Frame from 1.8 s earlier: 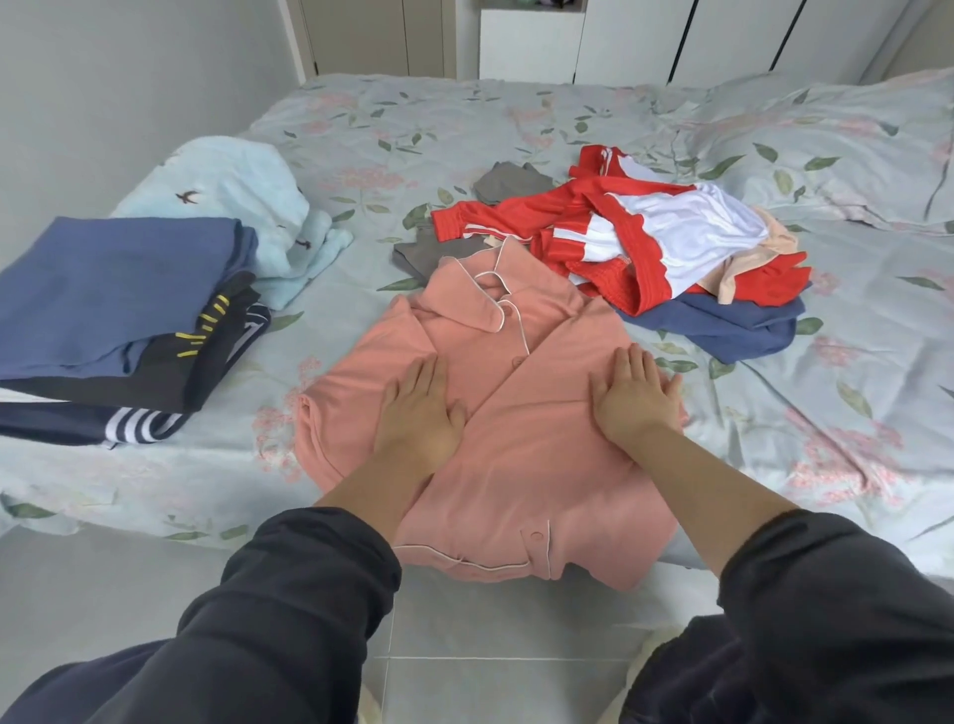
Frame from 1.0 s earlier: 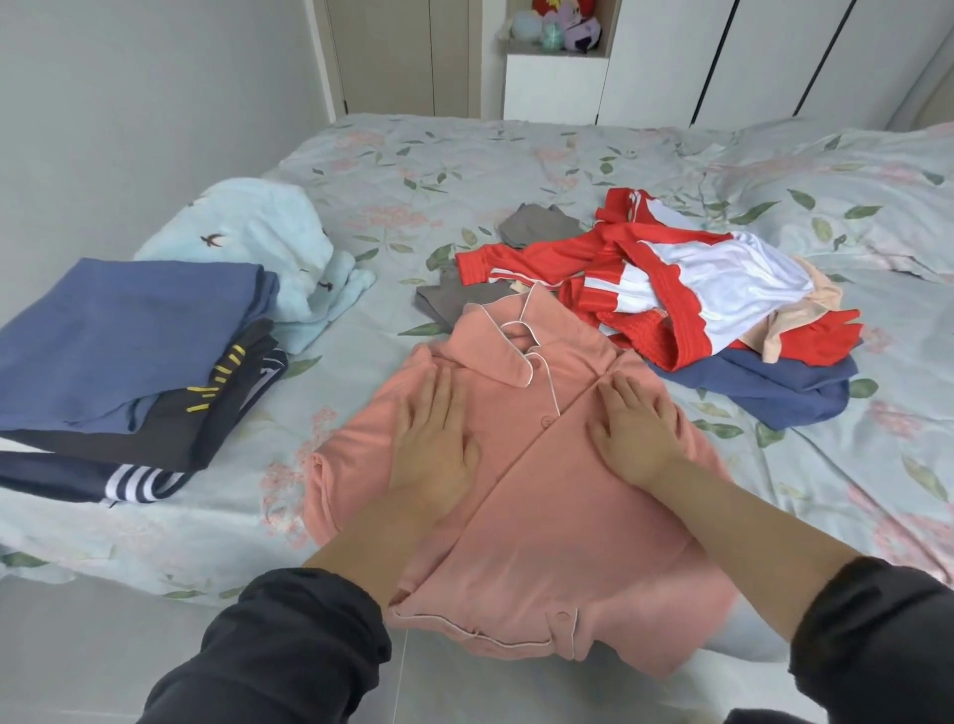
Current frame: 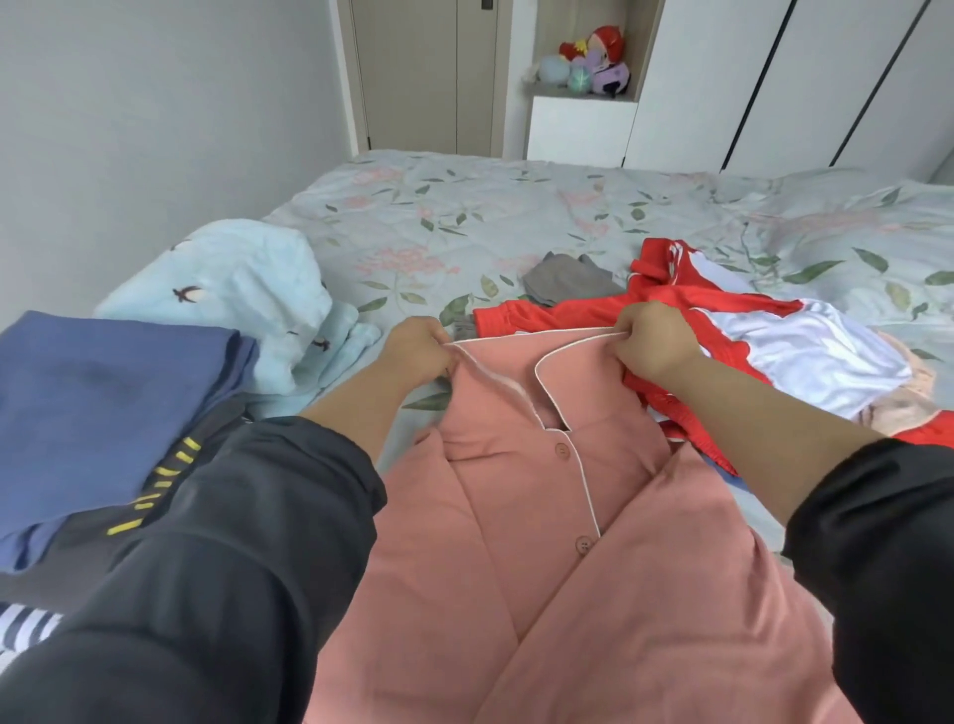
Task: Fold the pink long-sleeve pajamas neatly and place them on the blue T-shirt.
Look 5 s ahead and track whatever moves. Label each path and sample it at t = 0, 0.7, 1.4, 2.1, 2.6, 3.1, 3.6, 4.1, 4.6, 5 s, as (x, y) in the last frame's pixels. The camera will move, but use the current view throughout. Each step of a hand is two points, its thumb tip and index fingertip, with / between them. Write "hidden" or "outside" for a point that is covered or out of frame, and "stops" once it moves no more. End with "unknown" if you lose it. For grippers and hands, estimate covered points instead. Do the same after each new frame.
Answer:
pink long-sleeve pajama top: (566, 560) (580, 690) (553, 655) (541, 650) (560, 650) (562, 648) (563, 639) (570, 621) (569, 587) (579, 646)
left hand: (442, 359)/(448, 353) (451, 504)/(459, 481) (519, 502)/(529, 450) (462, 511)/(451, 455) (459, 513)/(451, 456) (458, 514)/(450, 458) (463, 485)/(462, 419) (454, 420)/(450, 395) (456, 390)/(462, 358) (455, 426)/(443, 395)
right hand: (624, 341)/(617, 339) (735, 513)/(716, 495) (592, 530)/(578, 473) (530, 510)/(524, 450) (678, 501)/(647, 453) (742, 499)/(736, 487) (620, 497)/(643, 464) (674, 432)/(673, 390) (675, 380)/(659, 360) (729, 426)/(717, 396)

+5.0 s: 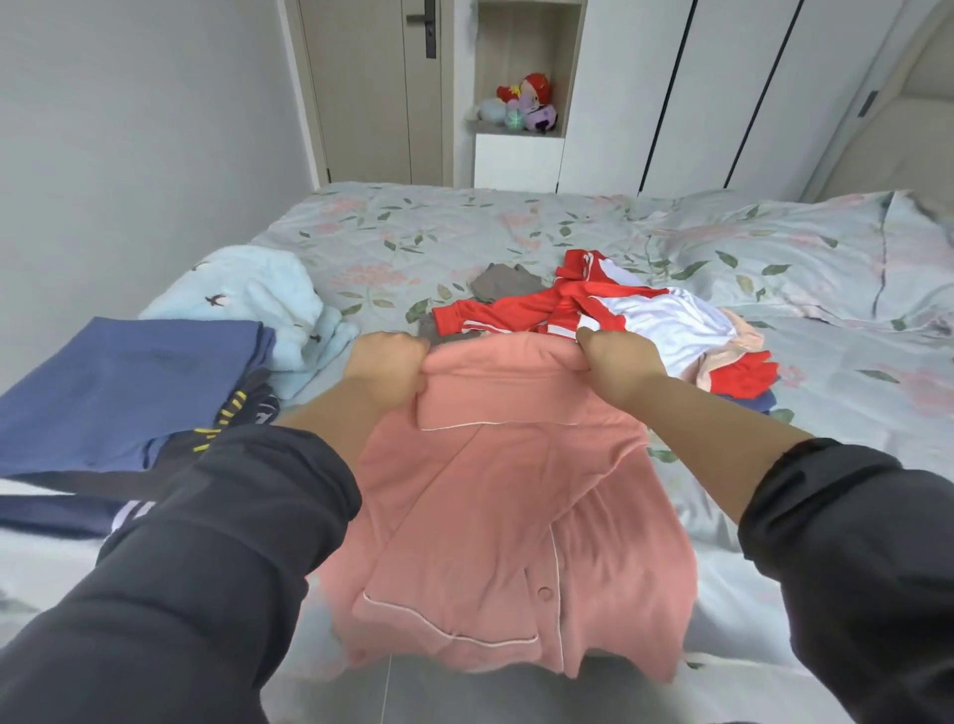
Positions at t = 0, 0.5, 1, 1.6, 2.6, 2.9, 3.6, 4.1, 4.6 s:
pink long-sleeve pajama top: (510, 505) (505, 552) (502, 549) (503, 538) (519, 544) (559, 441) (575, 370) (513, 409) (513, 448)
left hand: (422, 373)/(412, 354) (406, 444)/(403, 432) (376, 531)/(390, 522) (461, 513)/(464, 466) (391, 460)/(387, 446) (370, 285)/(377, 266) (314, 128)/(363, 137) (380, 278)/(395, 277) (394, 413)/(400, 389)
right hand: (593, 359)/(587, 343) (611, 443)/(595, 417) (624, 526)/(590, 498) (576, 487)/(571, 448) (617, 490)/(618, 450) (713, 344)/(761, 286) (888, 189)/(838, 189) (648, 296)/(634, 298) (640, 407)/(639, 389)

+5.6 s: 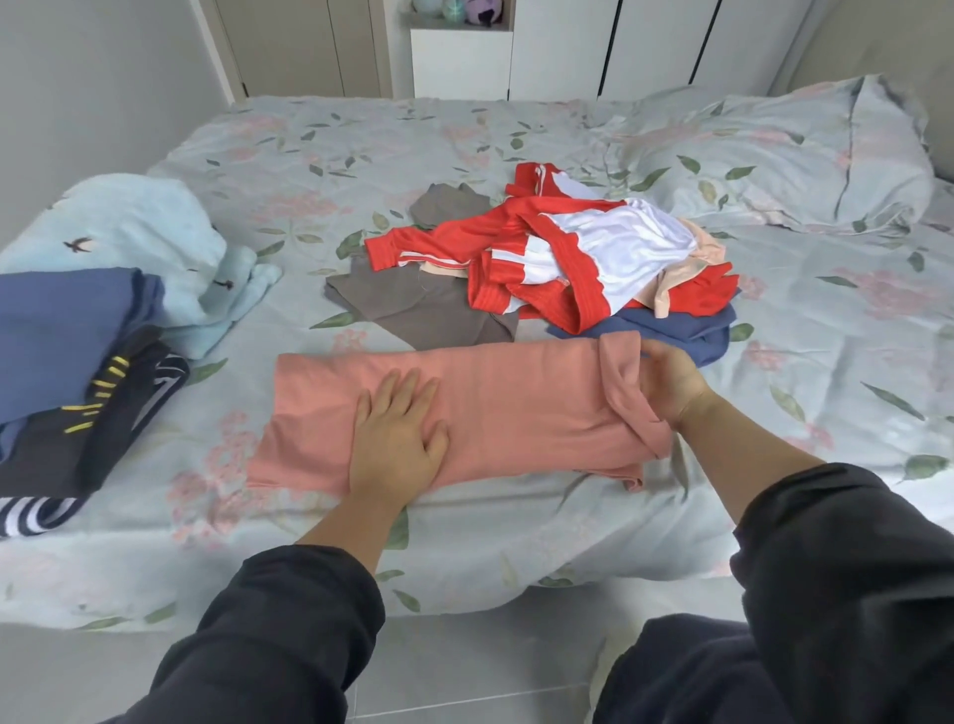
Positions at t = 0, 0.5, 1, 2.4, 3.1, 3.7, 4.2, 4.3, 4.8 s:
left hand: (438, 423)/(431, 383) (436, 421)/(428, 386) (434, 421)/(427, 387) (432, 422)/(423, 390) (431, 422)/(425, 387) (432, 422)/(428, 378) (363, 409)/(349, 367) (317, 409)/(288, 380) (329, 415)/(322, 429)
right hand: (626, 344)/(595, 355) (615, 324)/(607, 355) (677, 367)/(660, 363) (650, 371)/(651, 400) (670, 350)/(681, 369) (542, 341)/(557, 295) (494, 403)/(507, 360) stops

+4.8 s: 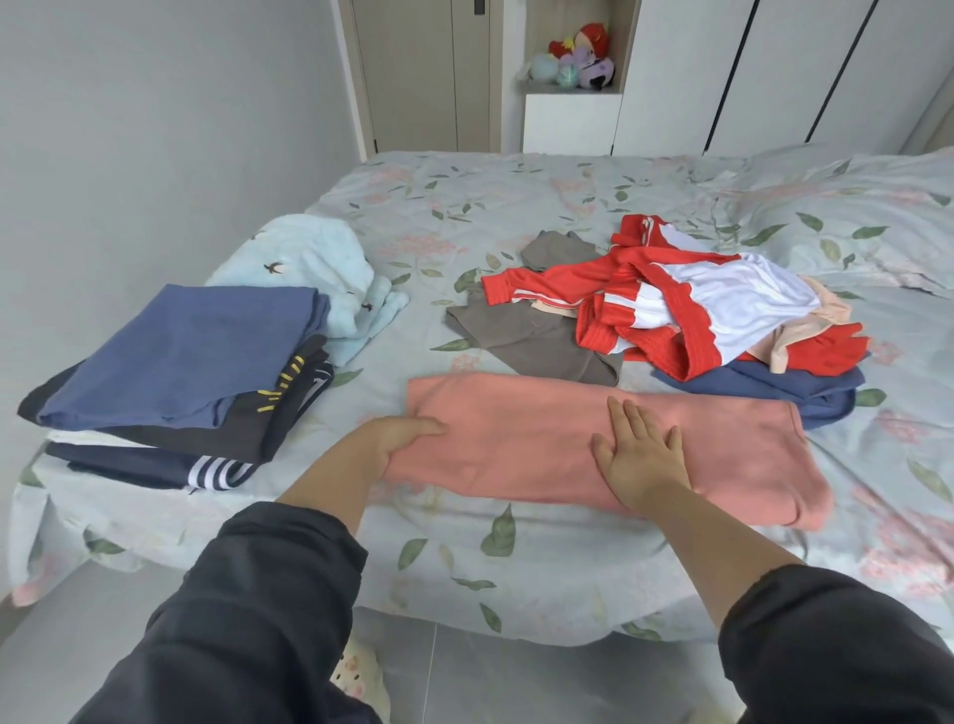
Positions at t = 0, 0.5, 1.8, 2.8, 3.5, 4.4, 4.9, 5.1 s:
pink long-sleeve pajama top: (596, 445) (520, 408) (587, 430) (591, 452) (580, 448) (573, 418) (455, 300) (358, 278)
left hand: (451, 426)/(439, 439) (367, 356)/(364, 356) (581, 419)/(590, 382) (585, 444)/(581, 397) (548, 439)/(539, 398) (510, 432)/(504, 438) (338, 309)/(370, 326) (207, 298)/(220, 295)
right hand: (598, 434)/(615, 397) (486, 407)/(504, 381) (666, 405)/(657, 400) (673, 390)/(681, 373) (626, 414)/(661, 399) (658, 462)/(633, 454) (494, 341)/(456, 321) (376, 322)/(344, 275)

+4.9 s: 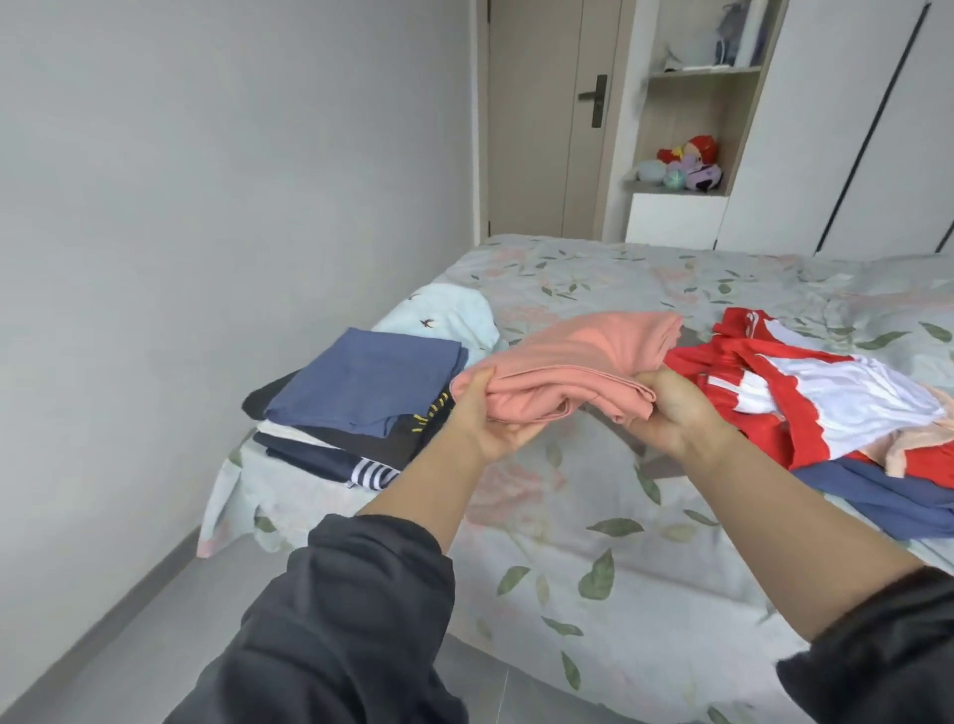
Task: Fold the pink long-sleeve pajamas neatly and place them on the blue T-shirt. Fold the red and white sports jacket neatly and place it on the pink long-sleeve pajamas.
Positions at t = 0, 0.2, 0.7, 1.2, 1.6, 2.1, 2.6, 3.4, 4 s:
pink long-sleeve pajama top: (569, 366) (490, 338) (404, 379) (402, 395) (399, 383) (361, 373) stops
red and white sports jacket: (783, 381) (783, 381) (783, 381) (783, 381) (783, 381) (783, 381) (783, 381) (764, 410) (756, 449)
left hand: (502, 360)/(518, 376) (413, 342)/(421, 340) (307, 349)/(278, 313) (368, 374)/(365, 352) (385, 363)/(380, 339) (598, 402)/(606, 352) (649, 480)/(641, 440) (646, 460)/(629, 418) (632, 462)/(642, 434)
right hand: (622, 401)/(590, 381) (529, 373)/(509, 336) (408, 385)/(408, 365) (393, 381)/(408, 358) (423, 387)/(439, 355) (663, 426)/(691, 386) (757, 496)/(804, 453) (735, 474)/(716, 469) (772, 493)/(778, 491)

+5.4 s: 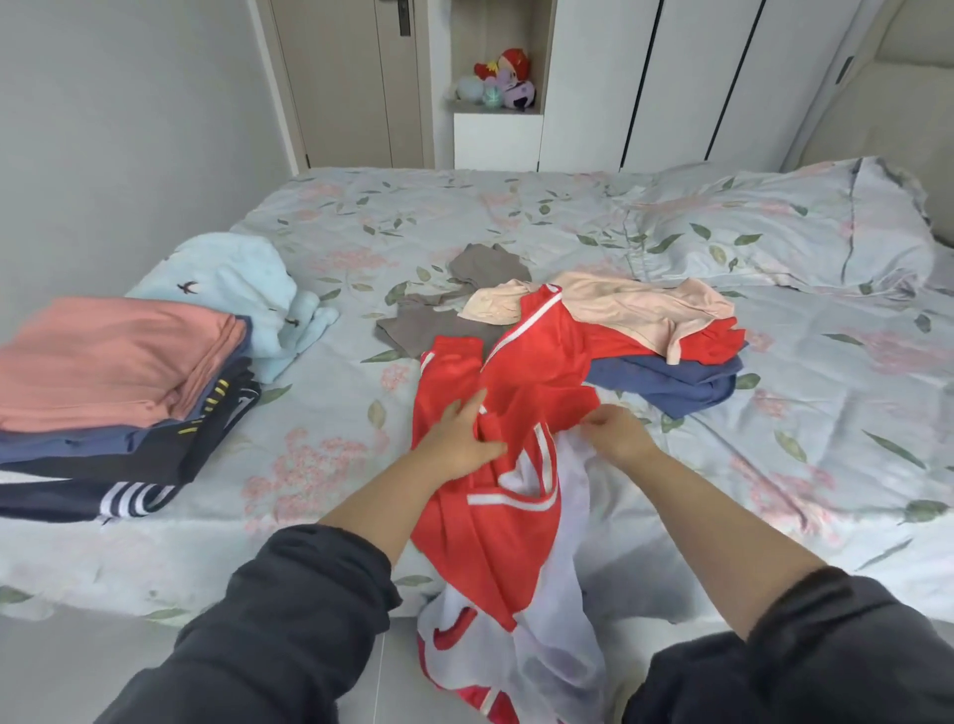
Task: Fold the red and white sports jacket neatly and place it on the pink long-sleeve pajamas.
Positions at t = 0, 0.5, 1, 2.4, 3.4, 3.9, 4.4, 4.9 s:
red and white sports jacket: (514, 493) (515, 487) (544, 344) (519, 88) (500, 410) (511, 498) (492, 494) (492, 480)
left hand: (501, 446)/(485, 390) (465, 446)/(453, 448) (477, 170)/(526, 158) unknown
right hand: (582, 434)/(583, 439) (559, 394)/(548, 370) outside unknown

